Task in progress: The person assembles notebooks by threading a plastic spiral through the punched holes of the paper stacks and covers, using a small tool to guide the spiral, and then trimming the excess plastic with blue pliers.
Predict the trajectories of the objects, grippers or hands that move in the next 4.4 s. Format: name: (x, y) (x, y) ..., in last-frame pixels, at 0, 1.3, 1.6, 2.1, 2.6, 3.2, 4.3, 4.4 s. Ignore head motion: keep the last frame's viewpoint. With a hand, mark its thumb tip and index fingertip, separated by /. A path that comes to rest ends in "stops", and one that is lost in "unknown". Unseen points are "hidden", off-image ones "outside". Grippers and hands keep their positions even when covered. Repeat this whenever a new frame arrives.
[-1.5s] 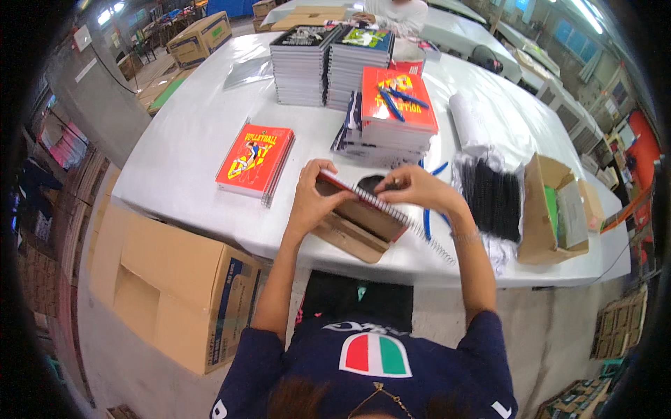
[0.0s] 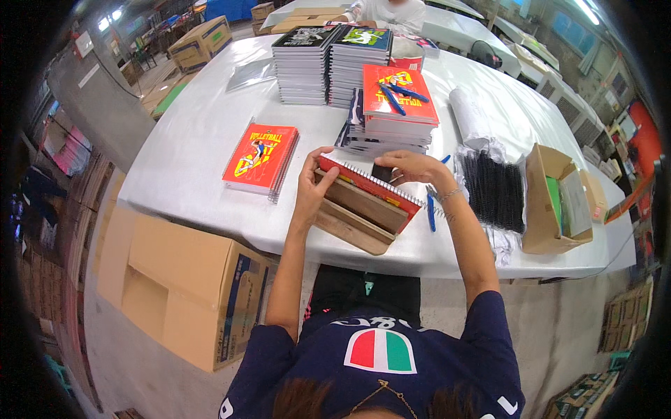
red volleyball notebook: (369, 190) (369, 186) (365, 188) (367, 184) (380, 181) stops
black spiral guiding tool: (384, 172) (348, 160) (335, 157) (351, 160) (379, 167) stops
blue pliers: (432, 207) (432, 207) (432, 207) (432, 207) (433, 204) (389, 208) (350, 221) (387, 217)
wooden slotted stand: (359, 218) (358, 217) (355, 220) (358, 217) (375, 216) stops
left hand: (338, 169)/(332, 148) (335, 167)/(328, 143) (327, 167)/(322, 144) (329, 167)/(326, 144) (339, 186)/(335, 174) (346, 186)/(344, 178) stops
right hand: (376, 161)/(375, 168) (342, 154)/(350, 158) (340, 143)/(343, 145) (345, 148)/(347, 149) (421, 211)/(440, 192) (381, 234)/(410, 198) (361, 238)/(352, 224) (387, 239)/(396, 213)

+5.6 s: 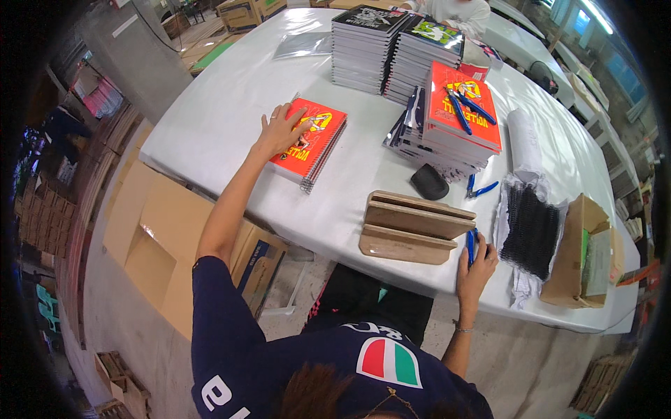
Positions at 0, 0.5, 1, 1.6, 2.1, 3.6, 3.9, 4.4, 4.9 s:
red volleyball notebook: (306, 136) (307, 135) (290, 137) (303, 136) stops
red volleyball notebook: (463, 105) (463, 105) (463, 105) (466, 105) (479, 73) (407, 202) (406, 197) (420, 201) (409, 199)
black spiral coil: (290, 105) (288, 107) (271, 111) hidden hidden hidden hidden hidden hidden
black spiral coil: hidden hidden hidden hidden hidden hidden (528, 259) (550, 263) (492, 226)
left hand: (309, 124)/(302, 108) (296, 120)/(294, 108) (284, 127)/(288, 111) (305, 119)/(291, 94) (340, 135)/(328, 97) (377, 205)/(370, 164) (370, 179)/(357, 142) (402, 209)/(395, 181) (462, 233)/(457, 203)
right hand: (467, 252)/(480, 236) (466, 250)/(482, 235) (505, 155)/(508, 144) (496, 119)/(499, 120) (516, 89)/(518, 76) (533, 241)/(541, 235) (527, 255)/(532, 254) (562, 258)/(559, 253) (494, 230)/(495, 220)

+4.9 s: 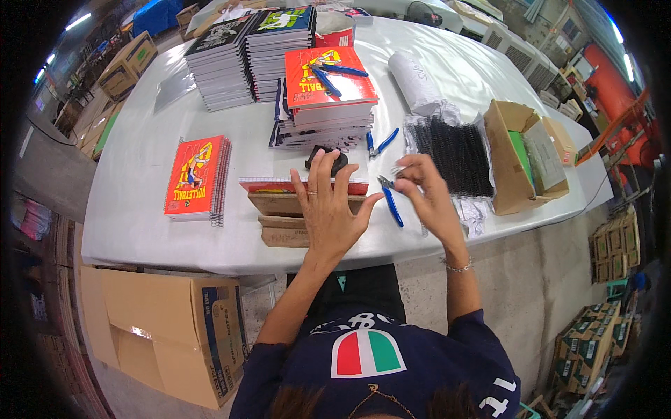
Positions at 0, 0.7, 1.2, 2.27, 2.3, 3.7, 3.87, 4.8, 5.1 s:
black spiral guiding tool: (327, 159) (327, 159) (327, 159) (327, 159) (327, 159) (337, 158) (349, 157) (387, 187) (379, 179)
black spiral coil: (401, 174) (392, 189) (382, 191) (385, 190) (385, 189) (405, 208) (408, 216) (414, 209) (408, 203)
left hand: (373, 195)/(352, 170) (368, 191)/(357, 174) (357, 201)/(353, 191) (361, 197)/(359, 179) (360, 196)/(360, 177) (367, 201)/(368, 188) (369, 202)/(367, 187) (352, 199)/(327, 185) (349, 198)/(329, 188)
right hand: (404, 177)/(401, 167) (381, 188)/(379, 182) (382, 199)/(380, 185) (389, 196)/(382, 186) (388, 196)/(382, 185) (342, 178)/(332, 165) (358, 179)/(355, 166) (421, 182)/(391, 187) (381, 175)/(370, 178)

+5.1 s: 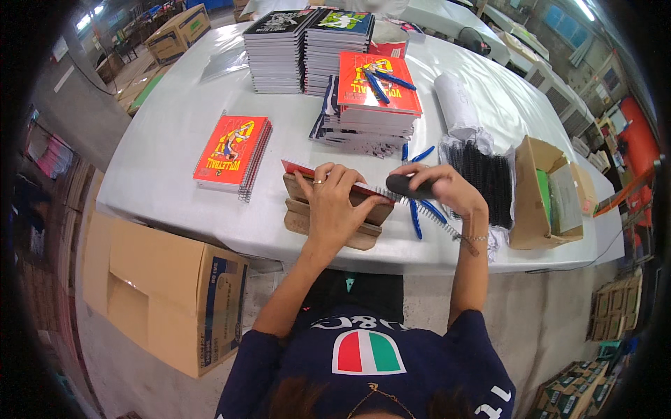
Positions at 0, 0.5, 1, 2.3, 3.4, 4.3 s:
black spiral guiding tool: (409, 186) (387, 173) (379, 185) (339, 171) (319, 156) (332, 148)
black spiral coil: (432, 215) (412, 203) (408, 213) (380, 200) (354, 178) (349, 166)
left hand: (377, 199)/(361, 185) (374, 198)/(358, 179) (366, 199)/(358, 161) (324, 181)/(304, 161) (307, 166)/(297, 141) (303, 165)/(295, 137)
right hand: (412, 183)/(401, 184) (396, 182)/(394, 183) (389, 190)/(383, 188) (347, 167)/(351, 167) (334, 141)/(344, 151) (334, 146)/(344, 139)

